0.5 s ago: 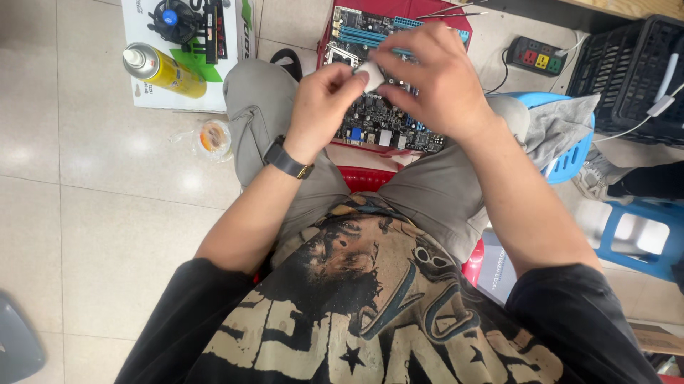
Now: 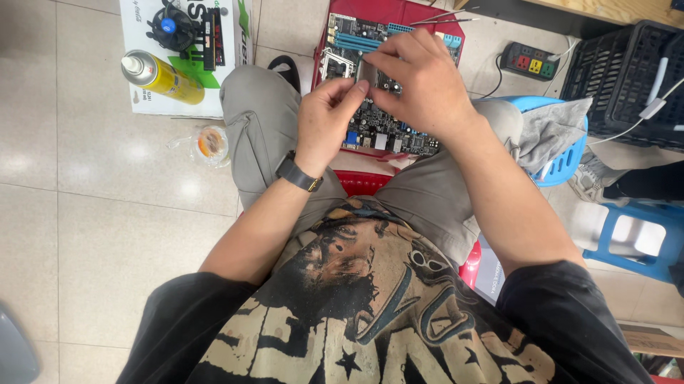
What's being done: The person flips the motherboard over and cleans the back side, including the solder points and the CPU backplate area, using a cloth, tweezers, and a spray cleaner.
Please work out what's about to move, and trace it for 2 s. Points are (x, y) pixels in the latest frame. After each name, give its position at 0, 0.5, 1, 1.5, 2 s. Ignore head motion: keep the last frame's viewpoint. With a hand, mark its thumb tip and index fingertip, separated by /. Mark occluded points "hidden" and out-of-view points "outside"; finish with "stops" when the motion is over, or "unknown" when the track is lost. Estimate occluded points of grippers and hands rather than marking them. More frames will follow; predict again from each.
left hand: (365, 87)/(364, 100) (328, 68)/(325, 61) (337, 72)/(336, 68) stops
right hand: (373, 86)/(369, 58) (379, 92)/(378, 73) stops

